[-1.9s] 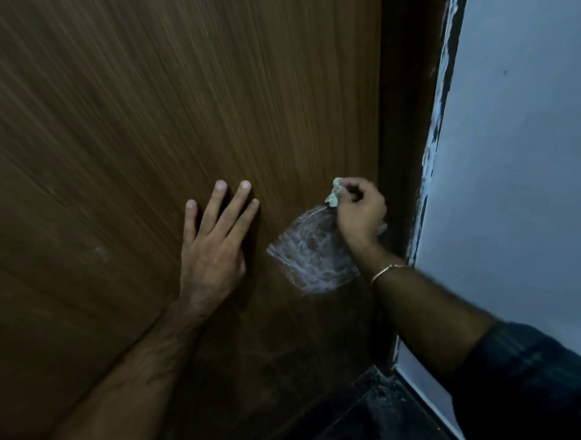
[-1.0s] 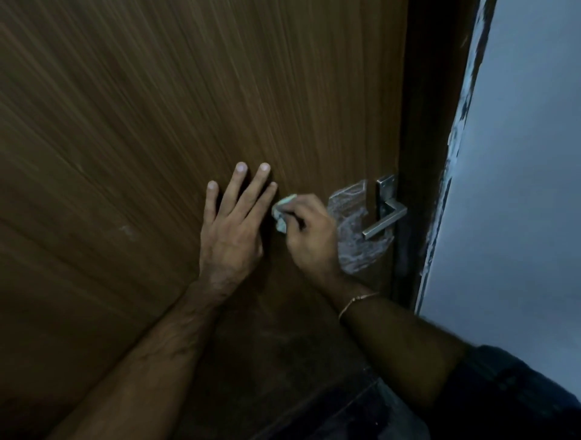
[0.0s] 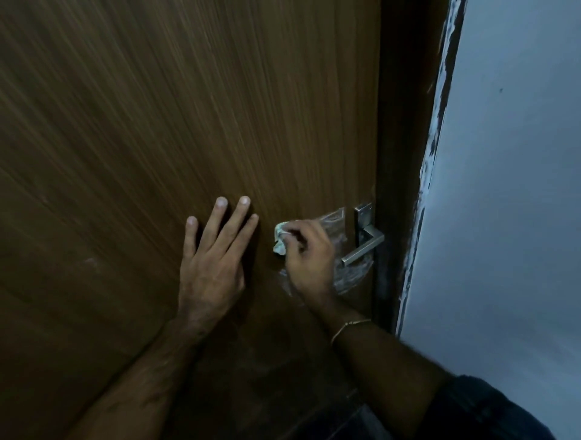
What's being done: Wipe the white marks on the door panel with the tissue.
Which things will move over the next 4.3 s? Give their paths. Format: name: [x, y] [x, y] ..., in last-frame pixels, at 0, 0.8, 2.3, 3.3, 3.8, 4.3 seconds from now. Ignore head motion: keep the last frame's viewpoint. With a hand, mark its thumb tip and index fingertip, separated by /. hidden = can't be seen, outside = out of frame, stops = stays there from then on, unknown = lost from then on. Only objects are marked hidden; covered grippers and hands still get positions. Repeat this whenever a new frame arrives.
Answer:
pale green tissue: [281, 238] [317, 224] [280, 282] [289, 281] [284, 268] [294, 294]
left hand: [236, 261]/[250, 212] [235, 256]/[250, 212] [233, 253]/[251, 211] [238, 248]/[250, 215] [266, 262]/[265, 236] [285, 294]/[281, 271]
right hand: [289, 233]/[285, 225] [328, 220]/[323, 210] [289, 278]/[279, 275] [296, 282]/[285, 275] [293, 267]/[284, 258] [300, 294]/[291, 289]

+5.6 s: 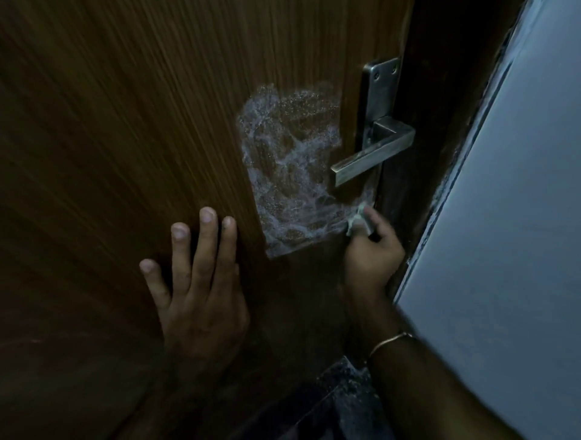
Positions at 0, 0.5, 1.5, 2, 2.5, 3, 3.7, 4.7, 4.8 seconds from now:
pale green tissue: [359, 220] [368, 203] [349, 217] [345, 239] [260, 264] [356, 218] [333, 217] [244, 266] [241, 278]
left hand: [226, 260]/[213, 218] [226, 261]/[214, 218] [224, 263]/[214, 220] [224, 268]/[216, 223] [226, 265]/[215, 222] [225, 274]/[219, 223] [223, 274]/[216, 229] [217, 272]/[245, 263] [214, 277]/[247, 275]
right hand: [357, 217]/[368, 205] [361, 200]/[378, 180] [355, 215]/[355, 203] [347, 237]/[349, 227] [266, 267]/[265, 258] [353, 221]/[360, 208] [340, 222]/[339, 211] [252, 285]/[247, 257] [260, 298]/[261, 259]

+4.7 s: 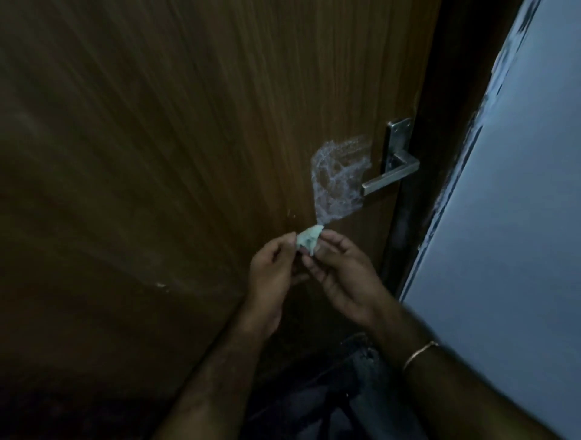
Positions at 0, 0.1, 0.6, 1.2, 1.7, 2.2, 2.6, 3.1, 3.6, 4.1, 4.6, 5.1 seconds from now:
pale green tissue: [310, 239] [313, 243] [351, 283] [355, 270] [353, 268] [332, 274] [337, 259] [345, 246] [370, 149] [372, 128] [361, 132] [327, 109]
left hand: [296, 240]/[310, 237] [301, 241]/[315, 242] [344, 272]/[339, 273] [310, 257]/[315, 235] [326, 246]/[333, 234] [331, 265]/[319, 247] [344, 264]/[351, 245] [335, 249]/[331, 237] [322, 160]/[329, 161] [294, 169]/[304, 135] [280, 175]/[306, 128] [277, 163]/[297, 112]
right hand: [315, 248]/[311, 234] [322, 251]/[322, 235] [353, 302]/[344, 274] [393, 261]/[355, 253] [371, 258]/[358, 243] [351, 268]/[358, 248] [348, 253]/[341, 245] [355, 248]/[354, 224] [378, 164]/[388, 160] [361, 140]/[368, 131] [364, 137]/[372, 117] [334, 115]/[331, 107]

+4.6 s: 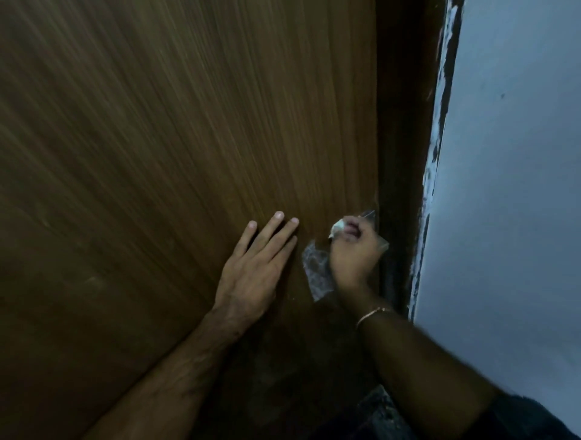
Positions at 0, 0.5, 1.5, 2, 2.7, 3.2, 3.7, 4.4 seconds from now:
pale green tissue: [337, 229] [308, 220] [313, 287] [309, 311] [337, 280] [332, 282] [339, 269] [347, 236]
left hand: [278, 276]/[293, 235] [275, 268]/[286, 227] [264, 263]/[283, 226] [265, 265]/[282, 225] [267, 265]/[283, 227] [266, 270]/[283, 228] [267, 269]/[284, 229] [269, 261]/[284, 225]
right hand: [340, 232]/[343, 217] [313, 224]/[310, 218] [312, 290]/[319, 278] [309, 315]/[313, 306] [334, 281]/[340, 274] [335, 284]/[340, 276] [345, 272]/[344, 269] [328, 274]/[346, 239]

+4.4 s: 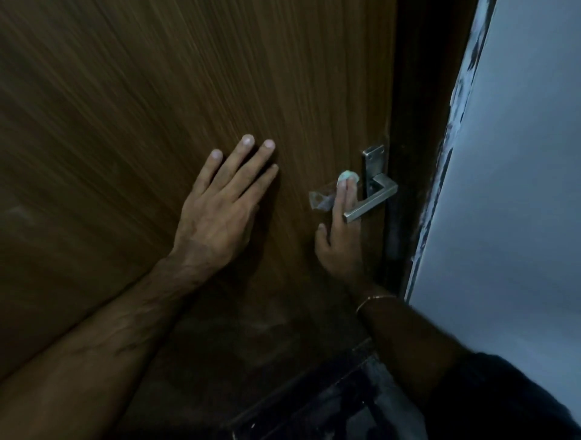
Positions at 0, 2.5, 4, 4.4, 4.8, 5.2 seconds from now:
pale green tissue: [348, 178] [394, 198] hidden hidden hidden hidden
left hand: [251, 203]/[268, 159] [248, 220]/[265, 166] [258, 205]/[267, 156] [296, 202]/[282, 157] [309, 208]/[288, 170] [312, 223]/[295, 187]
right hand: [323, 222]/[346, 182] [389, 204]/[376, 214] [407, 139]/[402, 135] [402, 210]/[399, 186] [388, 255]/[388, 224] unknown

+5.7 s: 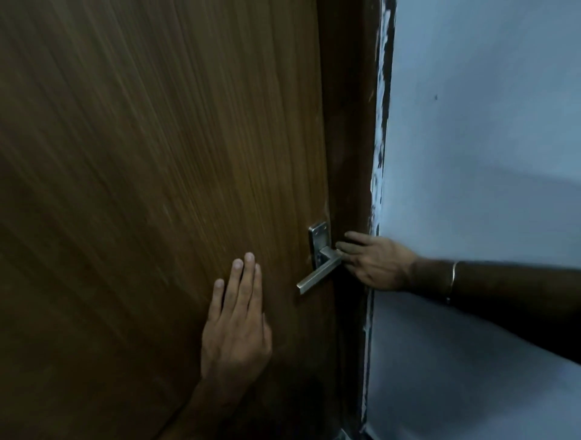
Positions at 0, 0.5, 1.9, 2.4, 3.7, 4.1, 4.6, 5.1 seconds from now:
pale green tissue: hidden hidden [158, 194] [235, 296] [318, 291] [201, 338] [241, 231] [302, 237]
left hand: [262, 317]/[252, 268] [260, 302]/[251, 250] [153, 292]/[141, 211] [162, 307]/[165, 230] [162, 311]/[164, 240] [169, 319]/[168, 242] [193, 272]/[192, 233] [275, 239]/[299, 236]
right hand: [355, 268]/[343, 258] [338, 188]/[328, 182] [172, 208]/[163, 197] [226, 295]/[224, 286] [313, 294]/[316, 291] [198, 346]/[202, 344] [248, 243]/[240, 233] [323, 235]/[315, 236]

